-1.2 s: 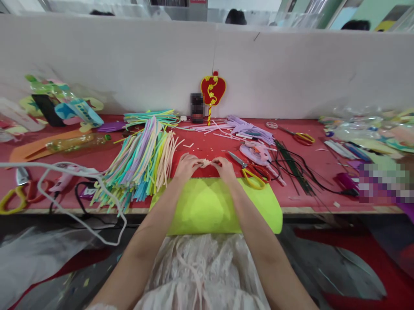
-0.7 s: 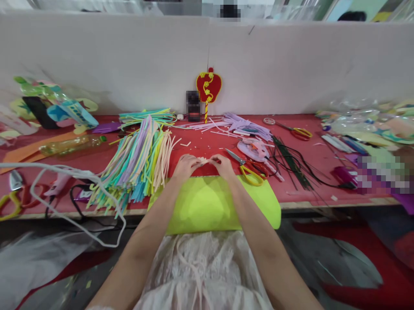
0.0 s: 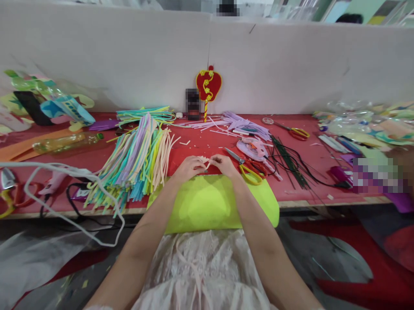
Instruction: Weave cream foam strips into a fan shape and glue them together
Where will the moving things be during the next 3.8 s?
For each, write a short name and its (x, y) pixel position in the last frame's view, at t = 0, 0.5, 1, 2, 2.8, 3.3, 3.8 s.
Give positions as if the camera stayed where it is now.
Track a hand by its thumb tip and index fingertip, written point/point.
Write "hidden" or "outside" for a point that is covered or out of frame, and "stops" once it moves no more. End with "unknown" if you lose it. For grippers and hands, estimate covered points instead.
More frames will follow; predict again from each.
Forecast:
left hand: (206, 171)/(207, 170) (204, 170)/(206, 168) (189, 158)/(188, 159) (188, 160)/(188, 160) (188, 156)/(189, 157) (180, 143)/(177, 137) unknown

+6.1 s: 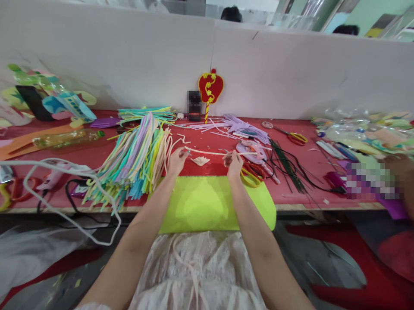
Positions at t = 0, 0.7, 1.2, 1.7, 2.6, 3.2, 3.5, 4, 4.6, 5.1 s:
long cream strip: (217, 153) (222, 157) (223, 156) (222, 156) (218, 155) (219, 161) (220, 162) (219, 158) (220, 154) (217, 157)
left hand: (189, 152)/(189, 149) (191, 151)/(188, 146) (200, 159)/(201, 158) (199, 159)/(202, 159) (199, 166)/(202, 167) (191, 156)/(192, 157) (196, 156)/(195, 158) (200, 162)/(199, 163) (202, 166)/(200, 166) (194, 157)/(195, 157)
right hand: (236, 149)/(229, 155) (216, 154)/(216, 154) (216, 154)/(215, 154) (211, 160)/(211, 156) (206, 166)/(201, 166) (207, 162)/(203, 162) (207, 163)/(203, 163) (207, 164)/(201, 163) (207, 165)/(203, 164) (208, 169)/(202, 171)

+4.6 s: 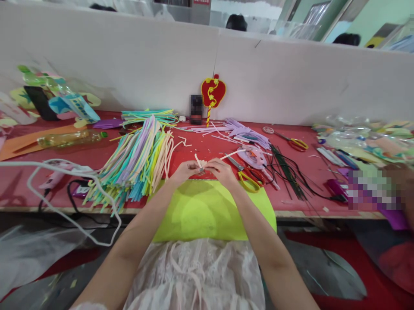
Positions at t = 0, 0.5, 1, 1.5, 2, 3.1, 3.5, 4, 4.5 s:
left hand: (202, 170)/(201, 170) (195, 161)/(196, 161) (194, 159)/(193, 161) (189, 157)/(190, 155) (195, 165)/(196, 161) (201, 171)/(199, 164) (194, 165)/(196, 160) (195, 166)/(196, 159) (199, 169)/(195, 160)

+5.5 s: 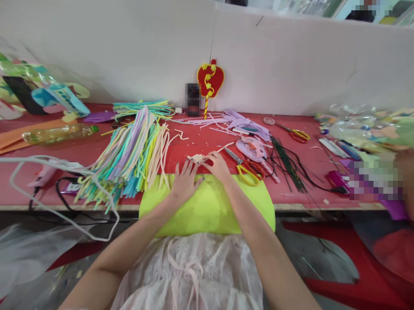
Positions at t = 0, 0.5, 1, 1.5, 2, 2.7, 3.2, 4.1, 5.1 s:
left hand: (202, 178)/(199, 164) (199, 176)/(199, 165) (199, 164)/(198, 160) (198, 163)/(197, 161) (193, 161)/(191, 156) (195, 164)/(195, 162) (195, 163)/(197, 164) (195, 163)/(198, 160) (196, 162)/(198, 157)

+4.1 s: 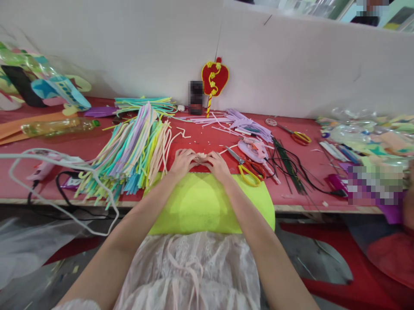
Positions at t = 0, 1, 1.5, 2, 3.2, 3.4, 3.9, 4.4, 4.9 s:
pink hot glue gun: (256, 146) (256, 146) (256, 146) (256, 146) (258, 145) (260, 143) (277, 126) (227, 144) (208, 147)
left hand: (197, 162)/(200, 159) (198, 160)/(200, 155) (200, 164)/(200, 157) (208, 169)/(208, 155) (203, 166)/(198, 149) (202, 165)/(198, 148) (201, 164)/(198, 148) (202, 170)/(199, 156) (204, 178)/(204, 164)
right hand: (203, 163)/(201, 161) (206, 160)/(204, 159) (226, 154)/(222, 150) (241, 163)/(244, 154) (259, 149)/(262, 150) (265, 148)/(268, 149) (276, 136)/(279, 133) (228, 155)/(232, 152) (211, 157)/(211, 155)

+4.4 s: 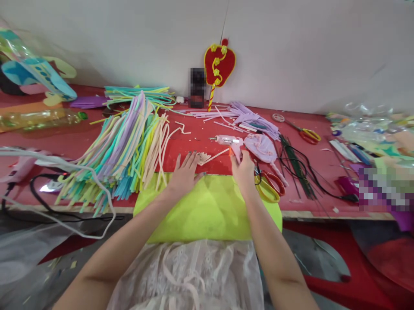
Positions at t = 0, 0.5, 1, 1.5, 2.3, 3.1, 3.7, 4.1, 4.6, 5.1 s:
long cream strip: (219, 154) (219, 154) (219, 154) (219, 154) (224, 152) (225, 152) stops
pink hot glue gun: (232, 143) (210, 146) (208, 148) (208, 148) (209, 148) (210, 147) (220, 144) (223, 144) (221, 144) (213, 147)
left hand: (203, 172)/(199, 155) (205, 181)/(205, 165) (205, 180)/(204, 164) (199, 175)/(200, 160) (198, 163)/(200, 159) (200, 166)/(199, 163) (201, 163)/(202, 162) (203, 162)/(204, 164) (201, 161)/(202, 165) (200, 165)/(200, 166)
right hand: (233, 155)/(237, 151) (213, 158)/(213, 155) (212, 160)/(212, 156) (212, 160)/(212, 156) (212, 160)/(213, 155) (213, 160)/(213, 156) (219, 156)/(219, 154) (221, 156)/(221, 154) (220, 156)/(220, 154) (214, 159)/(215, 156)

